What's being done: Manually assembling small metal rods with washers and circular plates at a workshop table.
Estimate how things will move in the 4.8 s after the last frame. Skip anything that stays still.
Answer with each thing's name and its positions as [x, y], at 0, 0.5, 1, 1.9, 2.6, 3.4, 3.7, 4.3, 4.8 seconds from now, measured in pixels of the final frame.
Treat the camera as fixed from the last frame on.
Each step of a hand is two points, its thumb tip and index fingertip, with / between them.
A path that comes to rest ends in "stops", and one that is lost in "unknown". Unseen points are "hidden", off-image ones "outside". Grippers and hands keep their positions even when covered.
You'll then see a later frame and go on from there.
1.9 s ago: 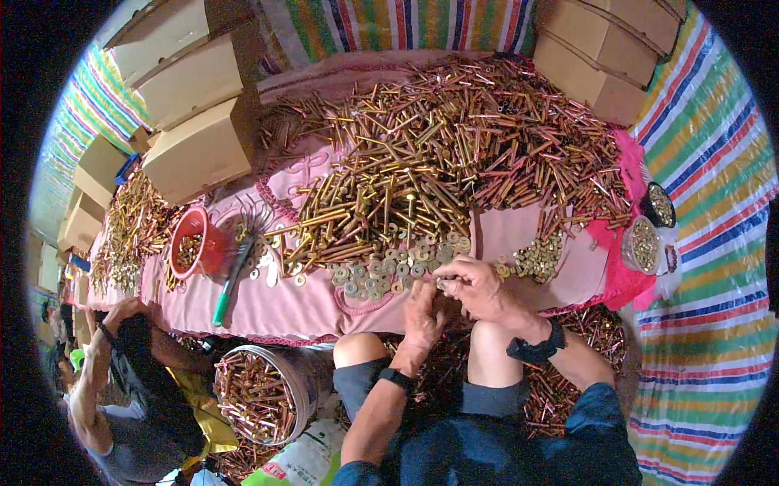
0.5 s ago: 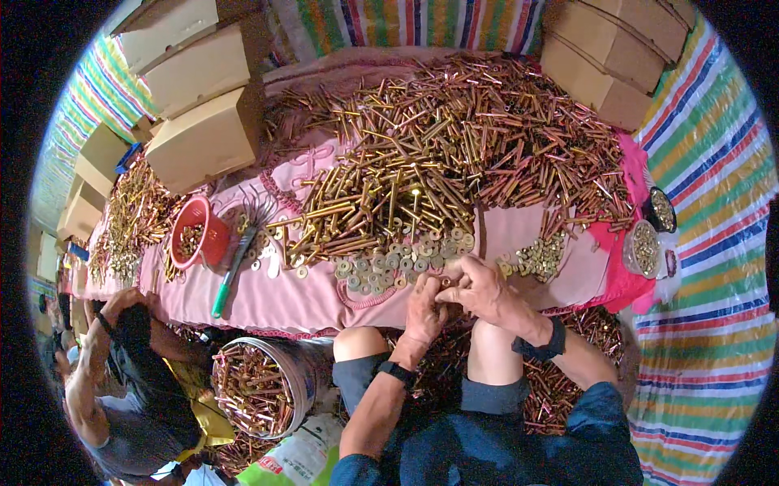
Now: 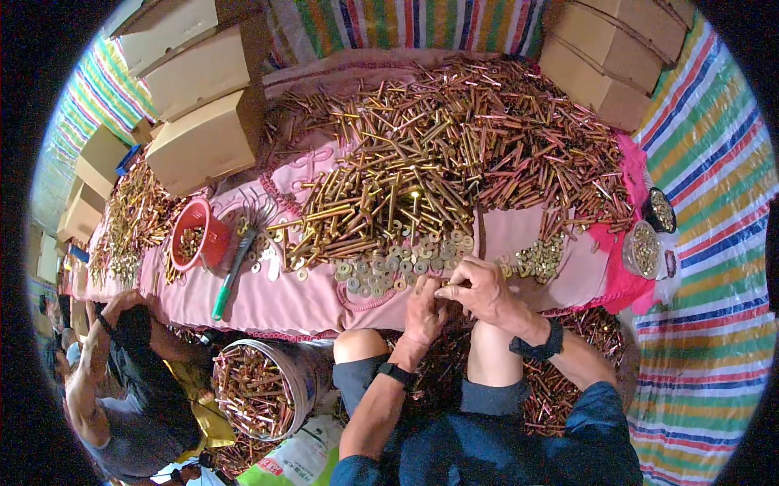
brass anchor bolt with sleeve: [439, 295] [465, 273] [465, 275] [460, 283] [449, 289] hidden hidden hidden hidden
brass threaded bolt: hidden hidden hidden hidden hidden hidden [464, 228] [445, 289] [437, 285]
left hand: [441, 301]/[445, 286] [421, 277]/[425, 284] [450, 286]/[448, 280] [454, 294]/[449, 288] [444, 294]/[442, 290] [427, 276]/[436, 281] [433, 279]/[435, 283] [440, 298]/[443, 279] [446, 287]/[441, 277]
right hand: [445, 291]/[449, 278] [485, 253]/[482, 255] [487, 256]/[482, 256] [474, 273]/[471, 270] [460, 276]/[459, 272] [473, 246]/[474, 244] [465, 229]/[474, 232] [457, 297]/[460, 298] [469, 253]/[475, 246]

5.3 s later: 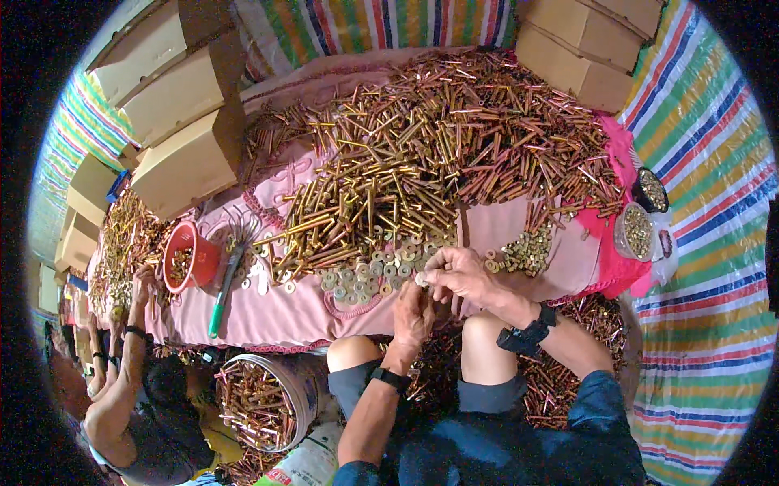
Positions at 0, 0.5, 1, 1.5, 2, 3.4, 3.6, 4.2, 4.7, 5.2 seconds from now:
copper-colored metal sleeve: hidden hidden [525, 206] [442, 272] [430, 272] [426, 287] [426, 289] hidden hidden hidden
small brass nut: hidden hidden hidden hidden hidden [486, 251] [474, 257] [426, 281] [423, 287] [423, 288]
left hand: [428, 294]/[426, 286] [432, 289]/[420, 270] [430, 286]/[427, 277] [430, 292]/[427, 279] [431, 291]/[428, 277] [434, 288]/[429, 281] [433, 288]/[428, 279] [430, 294]/[427, 280] [428, 300]/[425, 288] [424, 305]/[424, 291]
right hand: [424, 275]/[428, 274] [523, 222]/[532, 220] [518, 210]/[523, 214] [454, 264]/[449, 257] [439, 260]/[434, 246] [486, 254]/[489, 250] [448, 270]/[442, 267] [433, 281]/[424, 273] [427, 283]/[424, 268] [423, 291]/[426, 277]

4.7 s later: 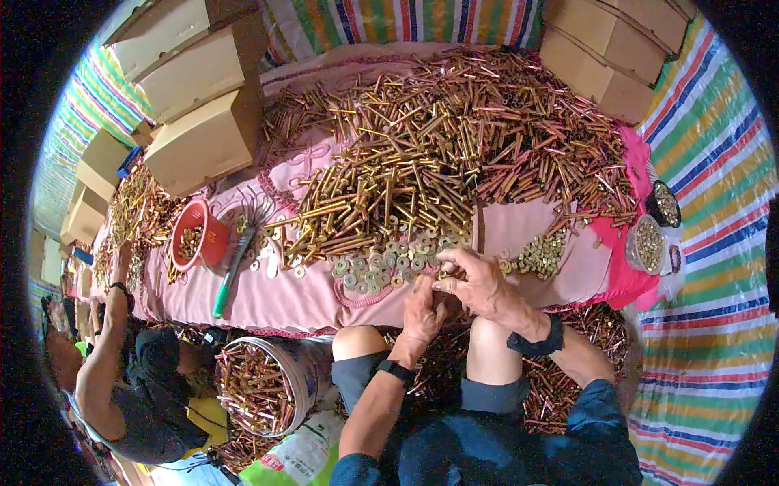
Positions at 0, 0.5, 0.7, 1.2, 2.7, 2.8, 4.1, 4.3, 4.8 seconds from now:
copper-colored metal sleeve: hidden hidden hidden hidden hidden hidden [554, 213] [562, 216] [471, 249]
left hand: [440, 295]/[438, 282] [436, 300]/[437, 285] [439, 297]/[437, 287] [441, 295]/[437, 285] [436, 282]/[436, 285] [439, 282]/[439, 285] [439, 282]/[430, 264] [446, 282]/[435, 261] [442, 280]/[441, 272]
right hand: [443, 278]/[440, 261] [437, 285]/[441, 271] [441, 282]/[443, 272] [434, 294]/[447, 280] [448, 254]/[448, 245] [448, 253]/[449, 244] [549, 223]/[557, 227] [555, 221]/[563, 234] [488, 254]/[483, 251]

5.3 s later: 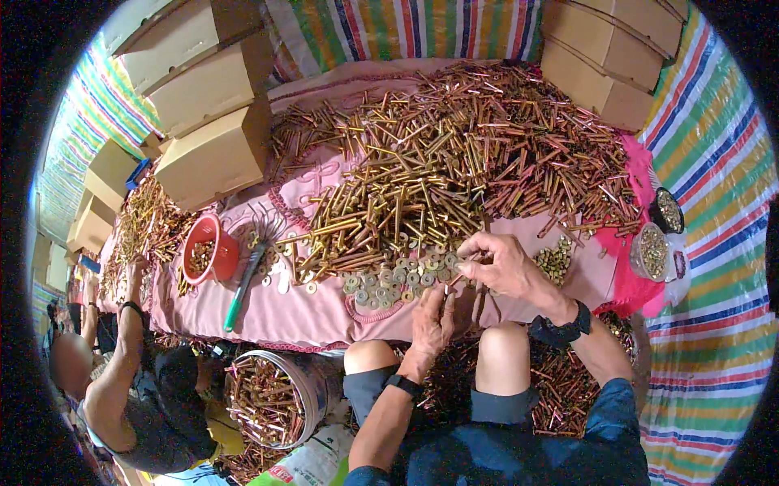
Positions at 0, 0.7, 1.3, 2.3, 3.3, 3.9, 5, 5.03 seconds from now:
brass threaded bolt: [446, 294] [439, 294] [439, 295] [445, 296] [447, 298] [442, 304] stops
copper-colored metal sleeve: [454, 281] [439, 298] [438, 299] hidden hidden hidden hidden hidden
small brass nut: hidden hidden [522, 279] [449, 284] [449, 286] [443, 294] hidden hidden
left hand: [452, 296]/[448, 285] [449, 298]/[445, 286] [447, 294]/[445, 288] [451, 303]/[448, 286] [449, 308]/[449, 289] stops
right hand: [465, 266]/[463, 256] [484, 270]/[483, 261] [520, 287]/[522, 276] [456, 287]/[449, 278] [455, 292]/[449, 282] [447, 296]/[449, 285] stops

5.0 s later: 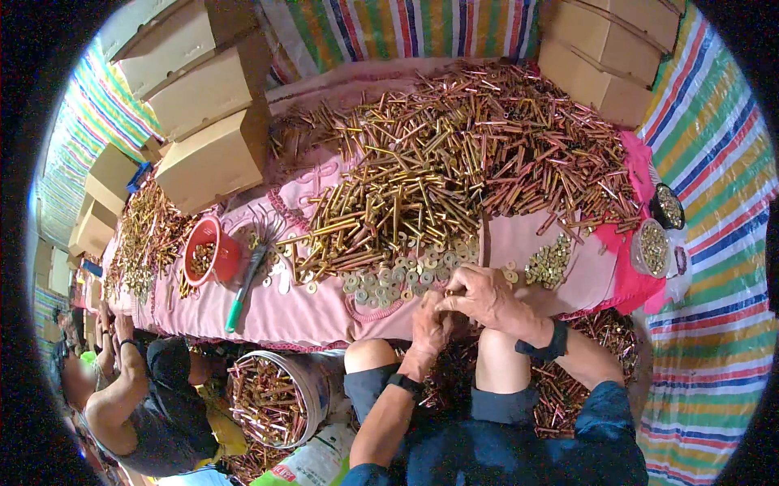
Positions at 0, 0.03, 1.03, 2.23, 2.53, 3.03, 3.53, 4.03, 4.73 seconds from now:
brass threaded bolt: hidden hidden [439, 256] [437, 300] [438, 302] [437, 296] [443, 295] [442, 298] [436, 296]
copper-colored metal sleeve: hidden hidden hidden [549, 225] [549, 225] [508, 248] [456, 277] [443, 300] [440, 299]
left hand: [449, 309]/[449, 296] [449, 309]/[449, 295] [440, 290]/[441, 299] [446, 297]/[441, 294] [446, 300]/[440, 306] [449, 295]/[439, 282] [450, 297]/[448, 290] [451, 300]/[449, 292] [446, 297]/[443, 284]
right hand: [447, 298]/[448, 284] [445, 298]/[448, 284] [448, 265]/[464, 264] [439, 281]/[439, 278] [442, 284]/[445, 284] [545, 232]/[541, 226] [465, 257]/[466, 240] [445, 291]/[442, 282] [524, 274]/[530, 272]

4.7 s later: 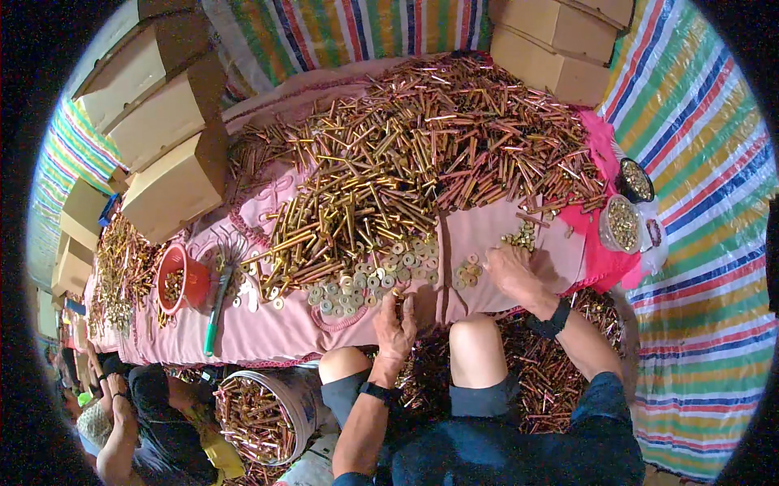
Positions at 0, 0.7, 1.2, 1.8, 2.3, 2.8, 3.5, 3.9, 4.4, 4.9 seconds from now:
brass threaded bolt: [399, 299] [406, 298] [408, 301] [405, 303] [406, 304] [402, 305] [404, 305] [405, 306] [413, 313] hidden
small brass nut: hidden [467, 255] [405, 289] [401, 290] [404, 294] [400, 295] [401, 296] hidden hidden hidden
left hand: [410, 298]/[405, 286] [414, 299]/[409, 291] [414, 302]/[409, 287] [411, 308]/[409, 295] [412, 306]/[406, 304] [411, 308]/[404, 307] [413, 304]/[406, 304] [412, 306]/[407, 304] [414, 316]/[419, 301] [405, 303]/[404, 300]
right hand: [488, 266]/[494, 264] [468, 259]/[462, 254] [412, 290]/[408, 284] [412, 295]/[409, 290] [407, 301]/[403, 283] [407, 298]/[410, 290] [404, 306]/[404, 288] [406, 308]/[414, 292] [395, 271]/[384, 268] [386, 256]/[379, 247]

